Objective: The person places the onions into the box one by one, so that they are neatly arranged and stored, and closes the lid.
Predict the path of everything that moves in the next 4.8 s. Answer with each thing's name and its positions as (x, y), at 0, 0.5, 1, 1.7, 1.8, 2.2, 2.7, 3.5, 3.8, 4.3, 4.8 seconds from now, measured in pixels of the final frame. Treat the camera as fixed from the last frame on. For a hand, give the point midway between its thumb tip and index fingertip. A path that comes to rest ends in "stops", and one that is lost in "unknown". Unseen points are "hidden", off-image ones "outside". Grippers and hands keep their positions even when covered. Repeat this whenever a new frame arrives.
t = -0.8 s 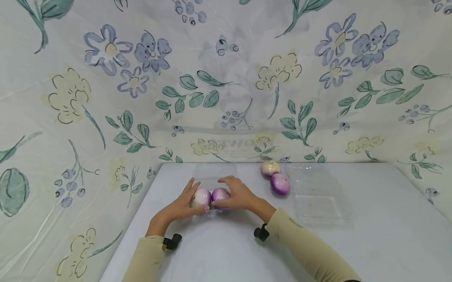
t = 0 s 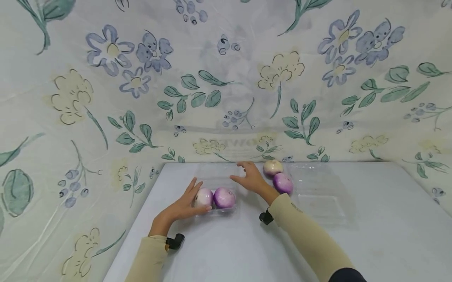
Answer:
clear plastic clamshell box: (215, 202) (215, 202) (217, 202) (217, 202) (217, 202) (217, 202) (219, 202) (217, 201) (218, 200) (223, 194) (224, 194)
pale pink-white onion: (204, 198) (204, 198) (207, 199) (207, 199) (207, 199) (207, 199) (207, 199) (207, 199) (207, 199) (214, 193) (214, 193)
purple onion: (225, 198) (225, 198) (227, 200) (227, 200) (227, 200) (227, 200) (227, 200) (227, 200) (227, 200) (234, 194) (235, 194)
left hand: (195, 193) (196, 194) (196, 193) (198, 194) (198, 194) (196, 192) (195, 192) (185, 191) (188, 200) (192, 194) (188, 191)
right hand: (223, 170) (226, 171) (225, 174) (227, 173) (228, 173) (228, 173) (229, 176) (231, 179) (231, 179) (236, 177) (238, 179)

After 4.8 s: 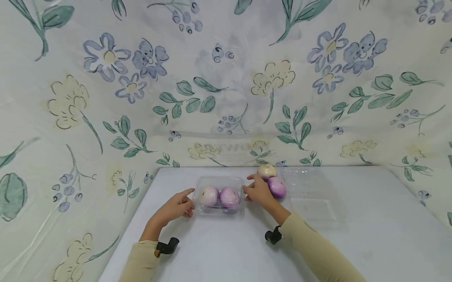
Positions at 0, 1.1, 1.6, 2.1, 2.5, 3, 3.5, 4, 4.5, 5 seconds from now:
clear plastic clamshell box: (218, 197) (225, 196) (226, 196) (225, 190) (224, 185) stops
pale pink-white onion: (208, 197) (215, 195) (215, 195) (215, 189) (215, 184) stops
purple onion: (230, 197) (235, 197) (235, 195) (234, 189) (233, 183) stops
left hand: (183, 195) (190, 195) (198, 190) (205, 189) (205, 184) (205, 183) (206, 183) (205, 183) (204, 179) (196, 181)
right hand: (232, 183) (236, 193) (231, 192) (223, 188) (223, 186) (222, 183) (222, 184) (222, 184) (225, 181) (240, 183)

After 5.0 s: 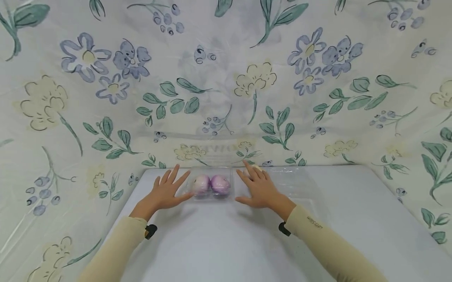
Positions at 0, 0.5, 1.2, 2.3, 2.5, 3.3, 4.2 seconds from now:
left hand: (181, 182) (181, 183) (189, 180) (213, 176) unknown
right hand: (225, 183) (237, 182) (264, 183) (287, 196) (289, 195) (295, 195) (297, 195)

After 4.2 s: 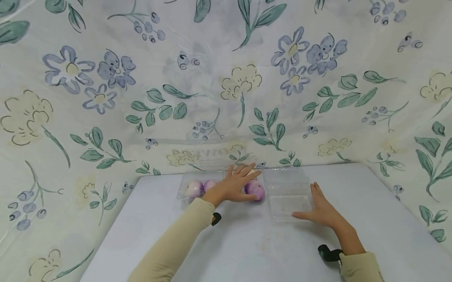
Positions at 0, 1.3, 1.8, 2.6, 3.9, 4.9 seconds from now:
deep purple onion: (255, 191) (257, 192) (257, 192) (256, 192) (252, 182) (267, 174)

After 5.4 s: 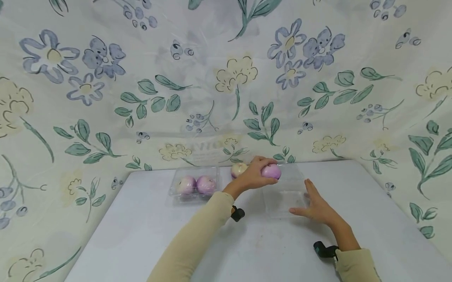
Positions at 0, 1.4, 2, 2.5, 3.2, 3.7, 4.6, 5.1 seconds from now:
deep purple onion: (270, 172) (293, 188) (296, 197) stops
left hand: (265, 171) (287, 188) (288, 195) (290, 194) (292, 191) (293, 185) (274, 161) (253, 156)

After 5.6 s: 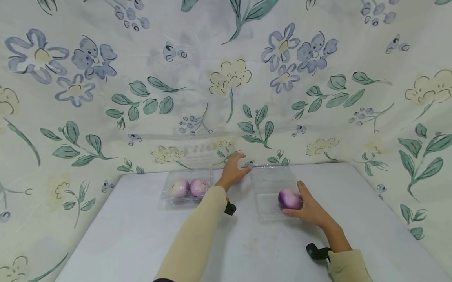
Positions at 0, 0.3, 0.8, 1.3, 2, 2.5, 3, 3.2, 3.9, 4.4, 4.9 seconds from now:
yellowish onion with purple base: hidden hidden (237, 173) (237, 173) (246, 161) (257, 161) (261, 171) (265, 177) (270, 195) stops
left hand: (236, 162) (234, 164) (232, 171) (232, 170) (241, 159) (250, 159) (255, 170) (259, 176) (263, 195) (263, 198) (261, 190)

